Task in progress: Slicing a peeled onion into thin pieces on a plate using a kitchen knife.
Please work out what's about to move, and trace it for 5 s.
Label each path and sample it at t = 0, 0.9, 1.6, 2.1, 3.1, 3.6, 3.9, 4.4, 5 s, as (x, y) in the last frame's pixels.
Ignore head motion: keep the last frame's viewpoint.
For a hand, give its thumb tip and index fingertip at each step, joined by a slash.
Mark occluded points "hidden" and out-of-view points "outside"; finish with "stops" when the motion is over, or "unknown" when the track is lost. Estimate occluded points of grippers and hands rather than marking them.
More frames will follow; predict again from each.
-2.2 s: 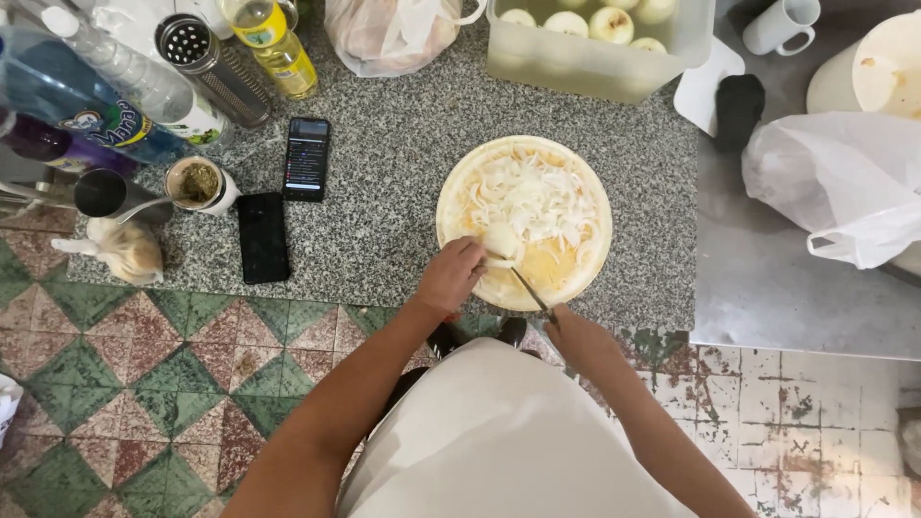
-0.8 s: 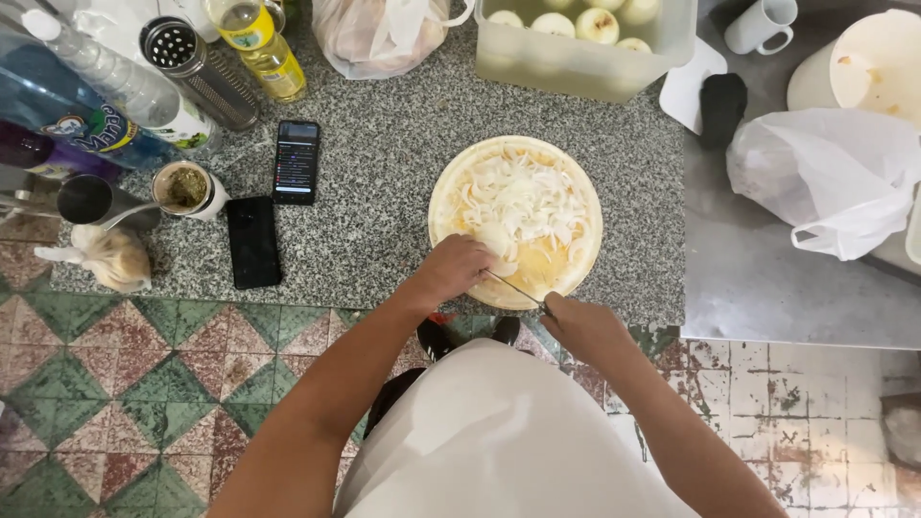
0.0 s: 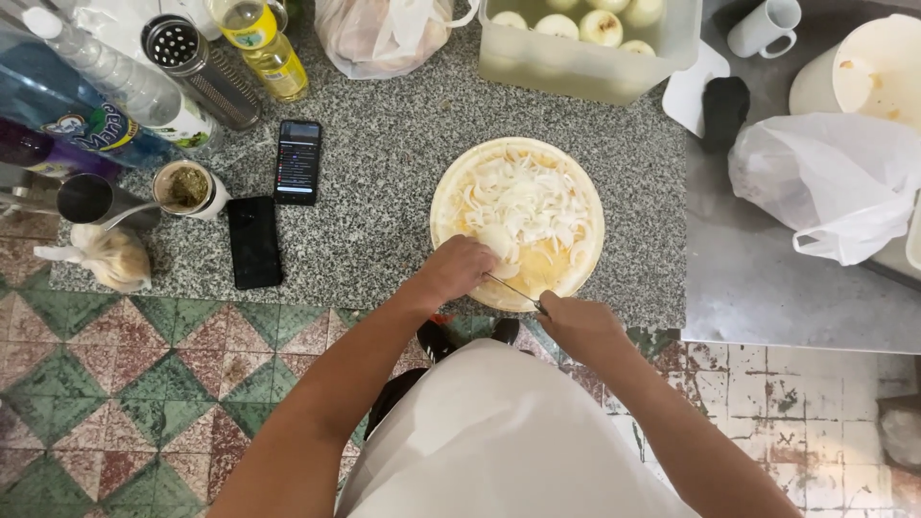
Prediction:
kitchen knife: (521, 294) (521, 294) (515, 292) (514, 290) (546, 289) (519, 280) (514, 278) (543, 284) (570, 303)
peeled onion piece: (491, 263) (492, 264) (492, 267) (493, 268) (476, 239) (476, 247) (475, 247) (487, 235) hidden
left hand: (489, 280)/(484, 274) (490, 279)/(486, 273) (489, 279)/(488, 271) (492, 276)/(491, 269) (480, 241)/(472, 232) (480, 248)/(471, 246) (478, 252)/(469, 252) (489, 243)/(493, 213) (496, 246)/(502, 236)
right hand: (542, 320)/(554, 319) (537, 318)/(548, 316) (527, 313)/(538, 309) (532, 311)/(537, 306) (555, 319)/(564, 310) (543, 302)/(532, 286) (540, 301)/(530, 289) (563, 307)/(562, 300) (590, 332)/(588, 318)

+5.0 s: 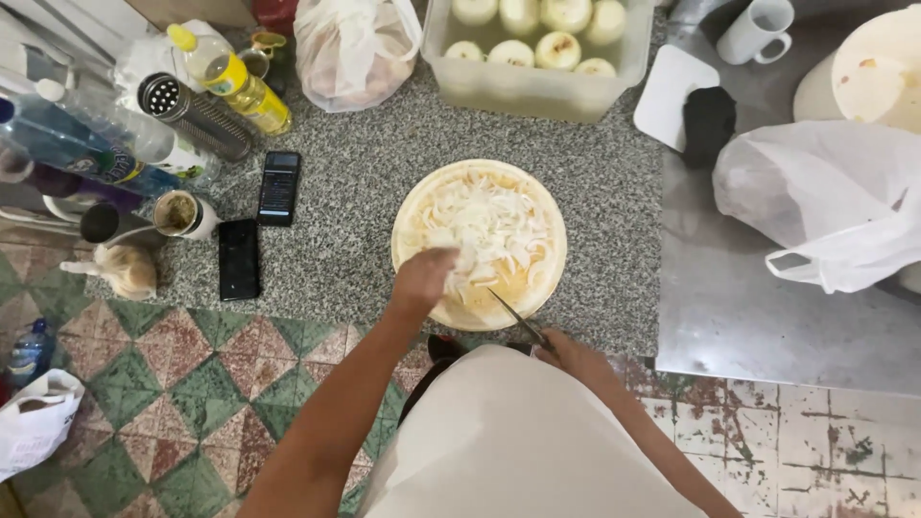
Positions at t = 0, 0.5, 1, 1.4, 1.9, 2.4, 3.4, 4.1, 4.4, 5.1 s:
kitchen knife: (520, 321) (510, 319) (506, 312) (506, 314) (519, 300) (506, 320) (505, 323) (503, 311) (513, 303) (530, 299)
left hand: (451, 263)/(458, 253) (458, 259)/(446, 258) (445, 289)/(444, 269) (430, 250)/(432, 234) (435, 252)/(433, 256) (440, 252)/(438, 248) (442, 242)/(451, 223) (451, 256)/(448, 210) (412, 247)/(412, 216) (446, 242)/(451, 226)
right hand: (535, 352)/(541, 337) (518, 343)/(522, 329) (517, 335)/(521, 325) (526, 342)/(528, 330) (532, 326)/(532, 310) (525, 348)/(518, 321) (524, 352)/(518, 324) (523, 338)/(517, 314) (526, 331)/(521, 307) (549, 337)/(548, 307)

